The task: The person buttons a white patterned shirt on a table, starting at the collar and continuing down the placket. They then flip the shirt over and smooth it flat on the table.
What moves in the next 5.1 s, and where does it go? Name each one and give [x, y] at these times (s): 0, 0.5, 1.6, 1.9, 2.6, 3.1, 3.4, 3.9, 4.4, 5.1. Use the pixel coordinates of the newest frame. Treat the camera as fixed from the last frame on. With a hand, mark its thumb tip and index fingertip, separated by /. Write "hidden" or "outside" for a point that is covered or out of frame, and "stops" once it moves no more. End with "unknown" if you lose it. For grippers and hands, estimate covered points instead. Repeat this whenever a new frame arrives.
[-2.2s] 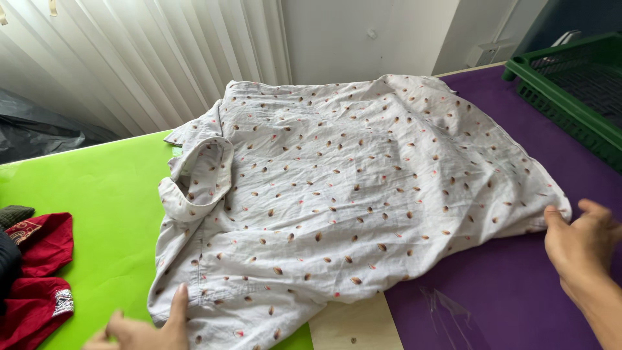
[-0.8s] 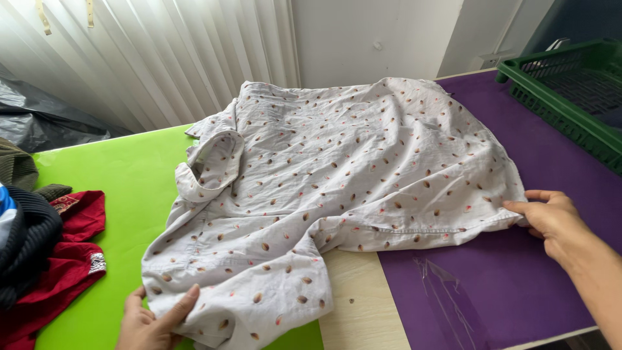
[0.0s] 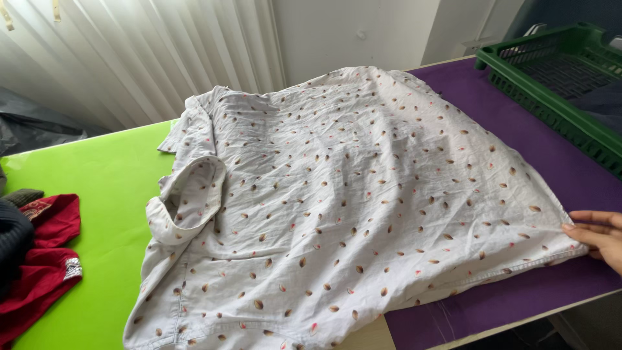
white patterned shirt: [340, 209] [337, 205] [315, 199] [316, 208] [310, 216] [324, 211] [317, 212] [308, 246] [308, 238] [315, 239]
left hand: [139, 300]/[108, 285] [222, 248]/[204, 213] [202, 246]/[187, 214] [216, 242]/[204, 219] [243, 299]/[219, 262] outside/[177, 348] outside outside [192, 329]/[191, 299] outside
right hand: [561, 227]/[568, 218] [423, 189]/[420, 171] [449, 191]/[445, 160] [463, 183]/[482, 152] [504, 220]/[523, 191] [548, 231]/[572, 225] [587, 228]/[590, 226] outside/[620, 228] [585, 232]/[592, 235] [457, 283]/[455, 267]

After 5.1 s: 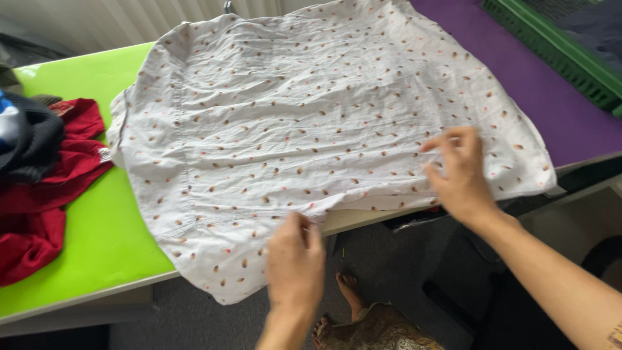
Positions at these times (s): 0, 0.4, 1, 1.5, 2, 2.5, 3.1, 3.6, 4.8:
white patterned shirt: [316, 122] [320, 124] [328, 124] [326, 128] [328, 130] [335, 133] [315, 127] [301, 124] [317, 105]
left hand: [313, 228]/[311, 234] [312, 224]/[316, 235] [312, 223]/[297, 235] [301, 235]/[309, 241] [302, 241]/[300, 246] [285, 187]/[276, 171] [268, 218]/[259, 187] [262, 218]/[250, 183] [232, 160]/[191, 141]
right hand: [427, 166]/[427, 152] [314, 197]/[300, 158] [309, 200]/[301, 158] unknown

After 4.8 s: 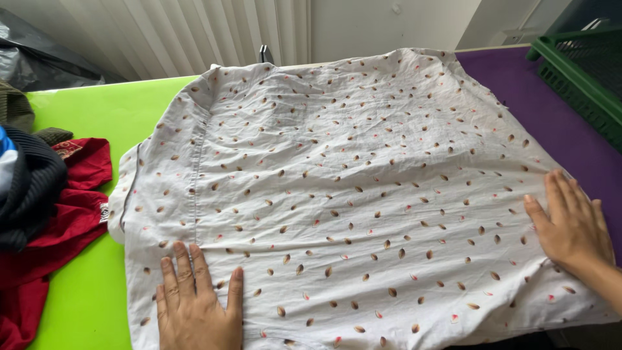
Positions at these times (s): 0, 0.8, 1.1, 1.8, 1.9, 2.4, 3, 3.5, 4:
white patterned shirt: [350, 204] [337, 198] [334, 196] [336, 197] [337, 198] [335, 197] [342, 188] [345, 193] [344, 208]
left hand: [238, 274]/[190, 246] [267, 178]/[267, 159] [264, 176]/[258, 150] [305, 117]/[288, 109] [311, 118]/[290, 106] [289, 132]/[283, 111] [294, 198]/[278, 167] [219, 202]/[193, 179] [267, 255]/[231, 224]
right hand: [527, 200]/[553, 173] [381, 169]/[378, 140] [389, 149]/[389, 120] [371, 109]/[372, 88] [372, 100]/[373, 80] [448, 102]/[446, 82] [350, 187]/[355, 149] [496, 157]/[521, 138] [356, 245]/[354, 198]

